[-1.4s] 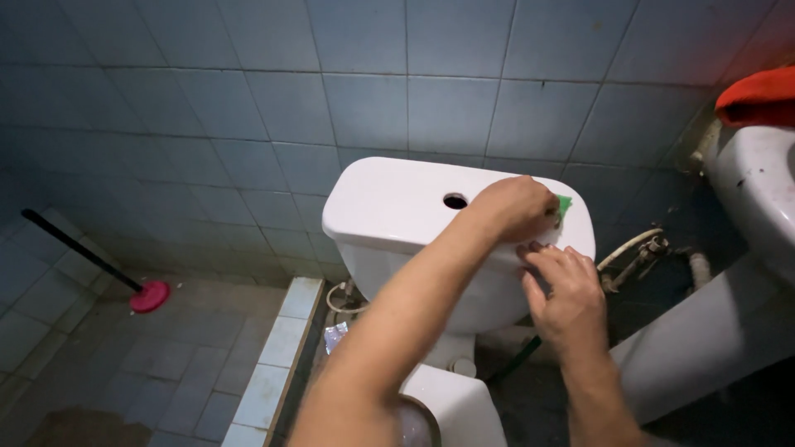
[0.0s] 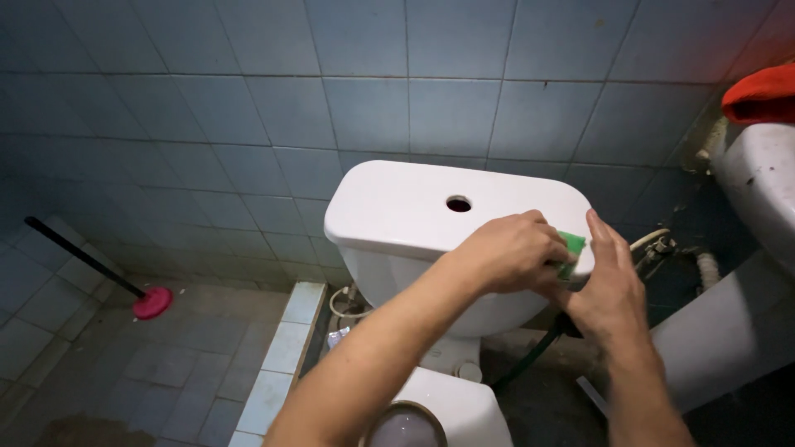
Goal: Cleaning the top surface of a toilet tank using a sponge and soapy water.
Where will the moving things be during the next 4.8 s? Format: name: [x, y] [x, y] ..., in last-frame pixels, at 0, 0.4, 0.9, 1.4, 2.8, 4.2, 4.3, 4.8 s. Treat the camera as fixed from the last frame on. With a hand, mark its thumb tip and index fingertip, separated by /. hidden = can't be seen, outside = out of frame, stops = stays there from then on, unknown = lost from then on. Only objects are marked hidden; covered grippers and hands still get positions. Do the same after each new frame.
green scouring sponge: [569, 251] [546, 258] [411, 235] [373, 212] [473, 200] [456, 239] [489, 247] [394, 239]
left hand: [550, 275]/[564, 264] [525, 277]/[541, 267] [403, 259]/[413, 233] [375, 222]/[374, 213] [467, 191]/[472, 190] [437, 252]/[444, 240] [459, 258]/[471, 242] [382, 251]/[386, 238]
right hand: [539, 286]/[596, 210] [550, 289]/[553, 228] [514, 289]/[509, 217] [498, 289]/[490, 212] [499, 289]/[491, 206] [500, 285]/[491, 201] [501, 282]/[489, 202] [503, 290]/[491, 205]

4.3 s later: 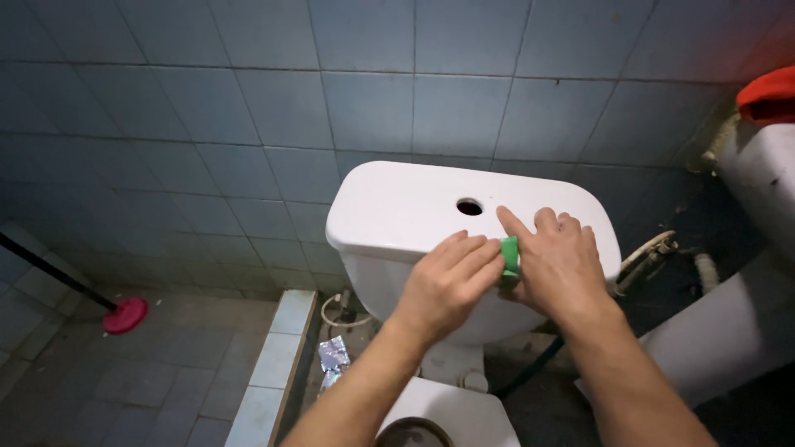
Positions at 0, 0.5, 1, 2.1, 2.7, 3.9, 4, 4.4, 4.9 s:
green scouring sponge: [508, 258] [404, 250] [425, 256] [342, 223] [443, 243] [479, 259] [437, 254] [560, 266] [389, 278]
left hand: [475, 269]/[488, 253] [391, 262]/[396, 249] [412, 271]/[403, 271] [338, 232]/[333, 215] [439, 261]/[436, 236] [456, 271]/[474, 255] [428, 268]/[440, 250] [526, 288]/[546, 269] [398, 286]/[389, 284]
right hand: [514, 292]/[502, 208] [516, 300]/[503, 211] [515, 302]/[502, 210] [513, 298]/[500, 209] [536, 302]/[547, 238] [552, 306]/[595, 251] [551, 308]/[595, 251] [552, 306]/[588, 254] [549, 306]/[586, 255]

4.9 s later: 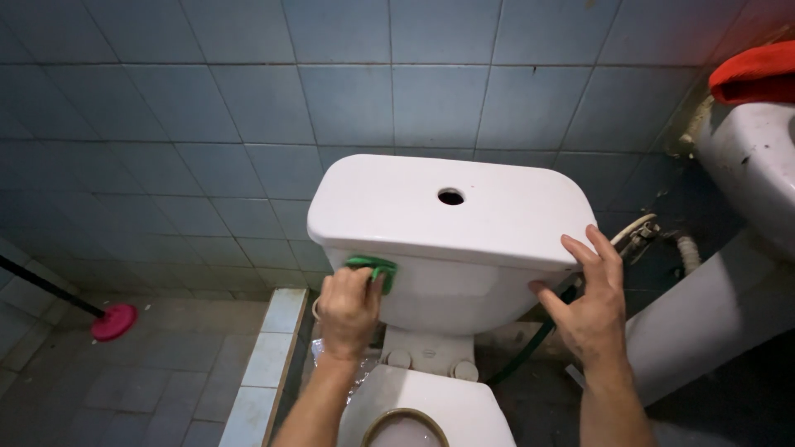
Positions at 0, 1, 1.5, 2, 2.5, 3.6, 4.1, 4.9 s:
green scouring sponge: [375, 269] [390, 301] [423, 301] [436, 304] [373, 292] [432, 296] [436, 281] [434, 209]
left hand: [384, 277]/[375, 275] [400, 313]/[390, 308] [429, 309]/[417, 311] [441, 311]/[430, 309] [373, 298]/[368, 304] [432, 310]/[433, 307] [435, 296]/[429, 297] [437, 240]/[431, 216]
right hand: [532, 290]/[567, 238] [527, 292]/[563, 238] [518, 298]/[547, 242] [520, 296]/[530, 250] [513, 298]/[523, 250] [513, 299]/[521, 252] [515, 303]/[523, 254] [508, 308]/[517, 259]

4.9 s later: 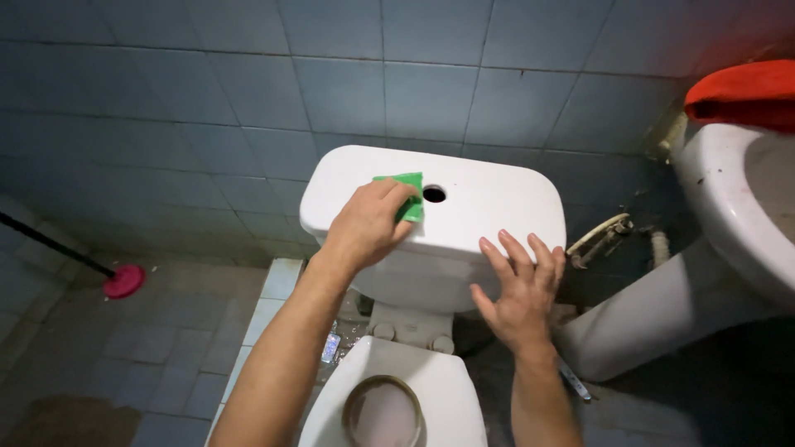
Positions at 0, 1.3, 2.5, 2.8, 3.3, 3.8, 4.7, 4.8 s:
green scouring sponge: [406, 196] [400, 411] hidden hidden [384, 259] [465, 229] [413, 163] [428, 162]
left hand: [408, 225]/[403, 202] [379, 408]/[384, 399] [402, 415]/[389, 410] [406, 413]/[397, 408] [385, 269]/[388, 248] [477, 265]/[472, 216] [431, 178]/[419, 154] [444, 175]/[428, 153]
right hand: [472, 288]/[481, 245] [477, 285]/[493, 244] [473, 287]/[490, 245] [473, 287]/[488, 243] [472, 288]/[489, 242] [477, 285]/[501, 240] [483, 285]/[505, 241] [484, 285]/[507, 242]

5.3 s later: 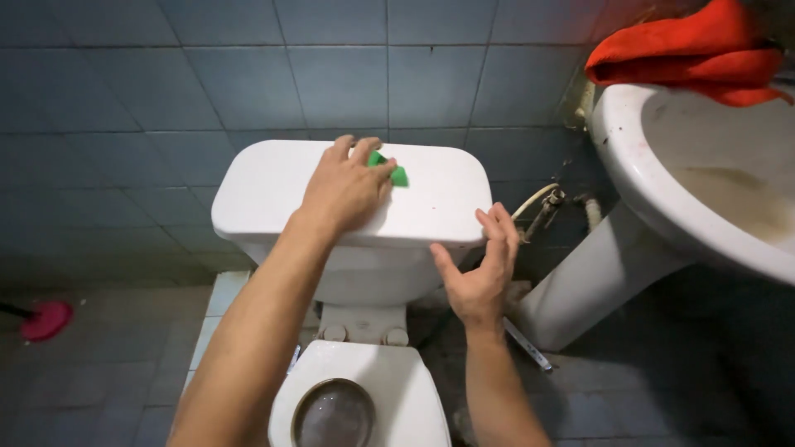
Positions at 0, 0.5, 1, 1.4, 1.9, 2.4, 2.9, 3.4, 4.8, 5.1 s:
green scouring sponge: [388, 168] [440, 188] [480, 173] [483, 180] [464, 155] [446, 200] [467, 219] [369, 205] [293, 186] [378, 214]
left hand: [399, 186]/[403, 168] [444, 200]/[441, 201] [480, 195]/[482, 187] [481, 195]/[492, 192] [455, 165]/[471, 163] [423, 200]/[453, 205] [439, 241]/[475, 238] [363, 226]/[380, 213] [295, 203]/[305, 190] [371, 247]/[388, 218]
right hand: [434, 249]/[480, 212] [445, 247]/[507, 208] [457, 244]/[512, 210] [455, 245]/[518, 210] [453, 244]/[513, 209] [452, 245]/[504, 208] [436, 255]/[495, 207] [438, 257]/[484, 214] [429, 252]/[446, 227] [424, 254]/[445, 225]

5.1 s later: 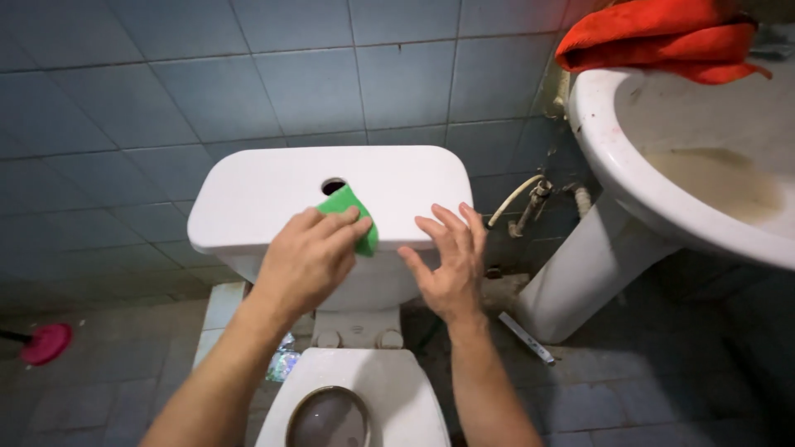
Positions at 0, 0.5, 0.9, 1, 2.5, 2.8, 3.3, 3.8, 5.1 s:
green scouring sponge: [349, 215] [253, 224] [369, 217] [335, 221] [270, 230] [326, 260] [271, 270] [304, 266] [263, 271]
left hand: [345, 248]/[360, 219] [272, 253]/[276, 230] [372, 254]/[381, 228] [343, 257]/[352, 234] [289, 259]/[279, 240] [340, 272]/[338, 263] [273, 269]/[268, 270] [295, 271]/[284, 279] [263, 267]/[260, 272]
right hand: [401, 252]/[419, 222] [405, 253]/[423, 222] [405, 254]/[419, 224] [402, 254]/[418, 225] [410, 265]/[419, 224] stops

